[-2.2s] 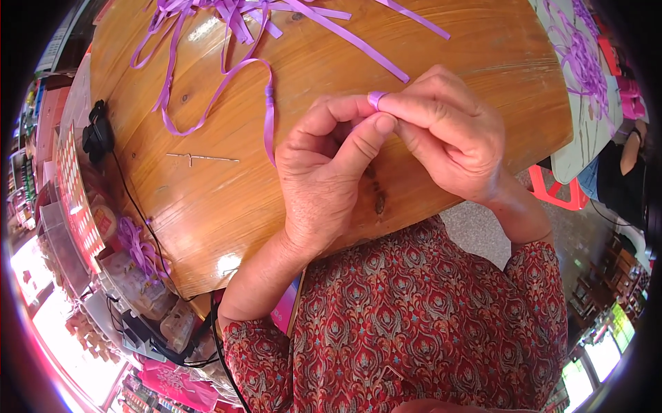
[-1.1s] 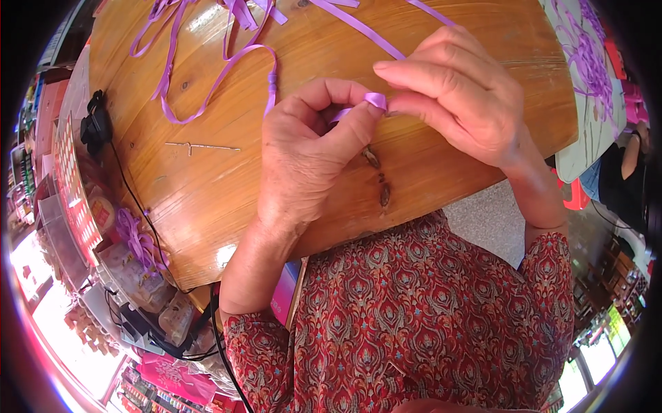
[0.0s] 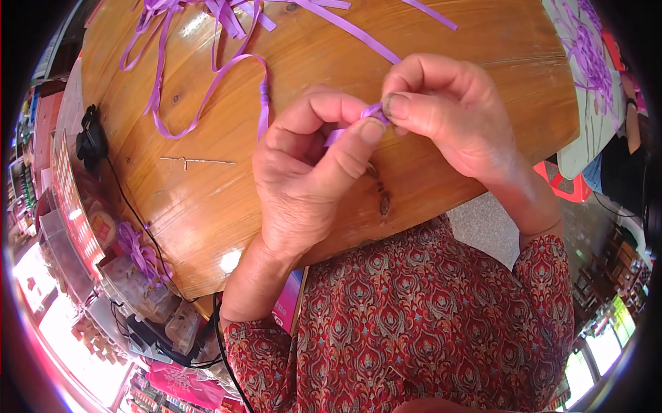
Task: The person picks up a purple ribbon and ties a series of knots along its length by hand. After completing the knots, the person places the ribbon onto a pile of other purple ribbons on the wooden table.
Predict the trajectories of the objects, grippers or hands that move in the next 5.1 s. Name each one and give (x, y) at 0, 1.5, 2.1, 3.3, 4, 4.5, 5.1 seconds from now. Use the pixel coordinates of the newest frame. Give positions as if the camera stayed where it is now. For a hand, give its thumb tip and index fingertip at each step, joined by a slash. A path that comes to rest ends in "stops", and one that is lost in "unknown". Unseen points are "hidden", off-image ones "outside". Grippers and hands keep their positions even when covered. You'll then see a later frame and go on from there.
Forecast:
left hand: (378, 132)/(369, 113) (372, 134)/(363, 107) (362, 138)/(361, 115) (363, 140)/(361, 120) (366, 140)/(367, 131) (355, 132)/(354, 125) (363, 145)/(363, 140)
right hand: (393, 105)/(389, 107) (402, 110)/(400, 105) (403, 107)/(403, 105) (399, 116)/(391, 91) (402, 128)/(400, 116) (392, 141)/(380, 84) (406, 146)/(409, 122)

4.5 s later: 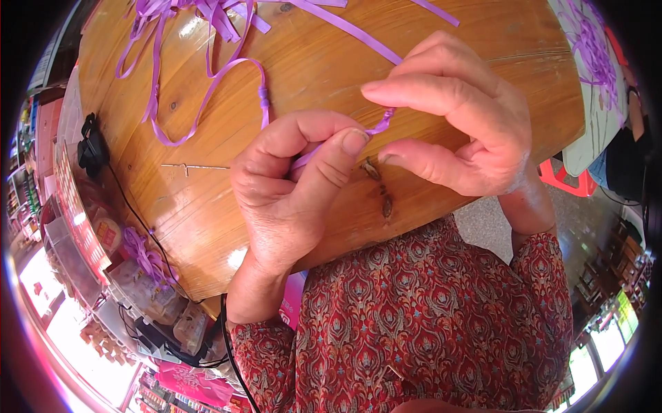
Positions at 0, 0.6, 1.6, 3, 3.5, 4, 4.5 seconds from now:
purple ribbon with barrel clasp: (265, 107) (260, 111) (279, 83) (319, 84) (333, 94) (325, 165) (318, 203)
left hand: (354, 136)/(352, 129) (362, 149)/(363, 144) (267, 104)/(265, 89) (120, 226)/(119, 220) (117, 202)/(110, 189) (258, 184)/(244, 152) (302, 211)/(256, 134)
right hand: (392, 145)/(377, 87) (407, 149)/(410, 124) (311, 105)/(288, 66) (592, 64)/(588, 51) unknown

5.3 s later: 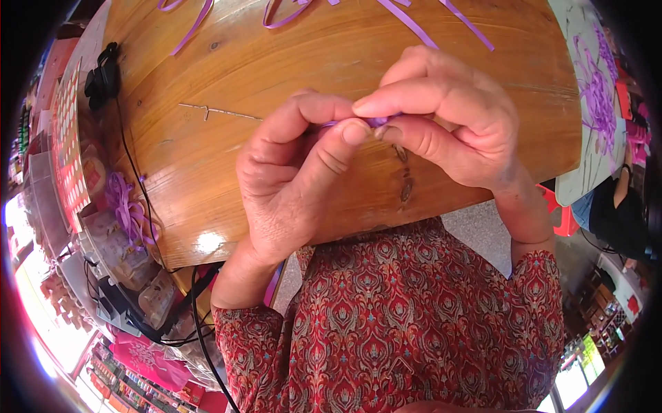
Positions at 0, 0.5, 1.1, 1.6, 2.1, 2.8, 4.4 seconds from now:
purple ribbon with barrel clasp: (374, 122) (383, 105) (409, 130) (411, 127) (394, 114) (416, 166) (412, 139)
left hand: (361, 132)/(360, 114) (350, 118)/(343, 97) (387, 122)/(386, 65) (378, 119)/(383, 92) (358, 115)/(363, 94) (381, 139)/(391, 118) (403, 148)/(410, 131)
right hand: (389, 134)/(371, 104) (405, 118)/(387, 59) (407, 106)/(363, 84) (428, 123)/(431, 66) (410, 136)/(411, 112) (446, 138)/(458, 101) (426, 152)/(427, 129)

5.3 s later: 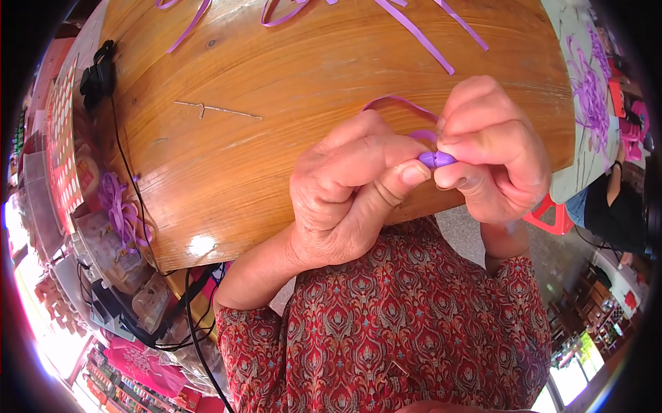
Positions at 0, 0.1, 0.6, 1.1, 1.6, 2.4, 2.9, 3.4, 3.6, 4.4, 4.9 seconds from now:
purple ribbon with barrel clasp: (424, 136) (424, 137) (420, 141) (423, 139) (422, 137) (420, 141) (431, 145) (427, 140) (425, 137) (413, 132) (418, 150)
left hand: (425, 171)/(426, 158) (423, 169)/(424, 156) (430, 180)/(431, 162) (425, 176)/(427, 159) (426, 175)/(425, 159) (435, 187)/(434, 179) (419, 161)/(421, 160) (429, 166)/(434, 148) (421, 153)/(425, 133) (429, 188)/(420, 176) (437, 216)/(421, 215)
right hand: (432, 183)/(452, 147) (432, 186)/(452, 147) (449, 194)/(449, 158) (443, 189)/(444, 154) (432, 192)/(447, 156) (437, 216)/(446, 178) (435, 190)/(429, 119) (437, 161)/(435, 123) (433, 150)/(435, 118) (442, 185)/(445, 158) (447, 221)/(452, 194)

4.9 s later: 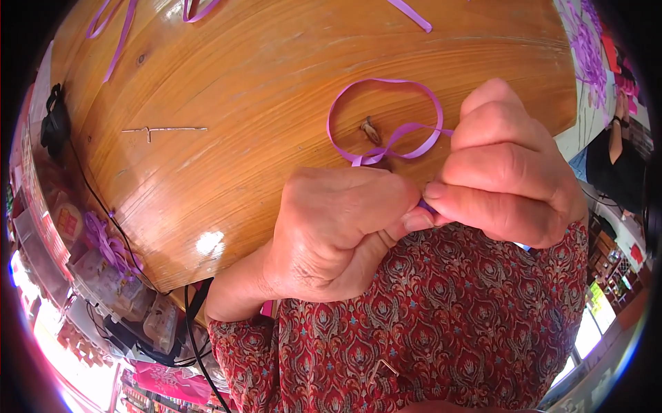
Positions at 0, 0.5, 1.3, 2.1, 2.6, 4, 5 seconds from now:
purple ribbon with barrel clasp: (395, 136) (387, 97) (406, 136) (402, 134) (407, 142) (419, 146) (385, 102)
left hand: (427, 216)/(407, 219) (417, 157)/(429, 167) (397, 152)/(402, 135) (396, 151)/(395, 128) (396, 159)/(401, 138) (413, 172)/(400, 140) (419, 202)/(412, 184)
right hand: (440, 221)/(443, 196) (439, 170)/(422, 112) (430, 157)/(412, 111) (422, 147)/(417, 106) (421, 171)/(414, 119) (421, 195)/(397, 115) (430, 199)/(426, 175)

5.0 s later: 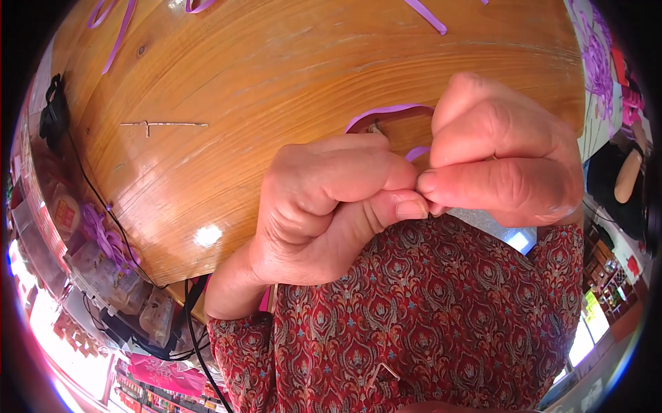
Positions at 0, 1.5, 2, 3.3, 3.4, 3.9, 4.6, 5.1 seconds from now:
purple ribbon with barrel clasp: (398, 109) (397, 157) (406, 153) hidden hidden hidden hidden hidden
left hand: (426, 214)/(421, 195) (353, 125)/(391, 129) (379, 136)/(386, 127) (337, 91)/(342, 88) (337, 90)/(342, 87) (399, 112)/(401, 105) (324, 78)/(274, 20) (240, 86)/(250, 83)
right hand: (438, 212)/(438, 189) (418, 144)/(393, 98) (411, 162)/(385, 94) outside unknown

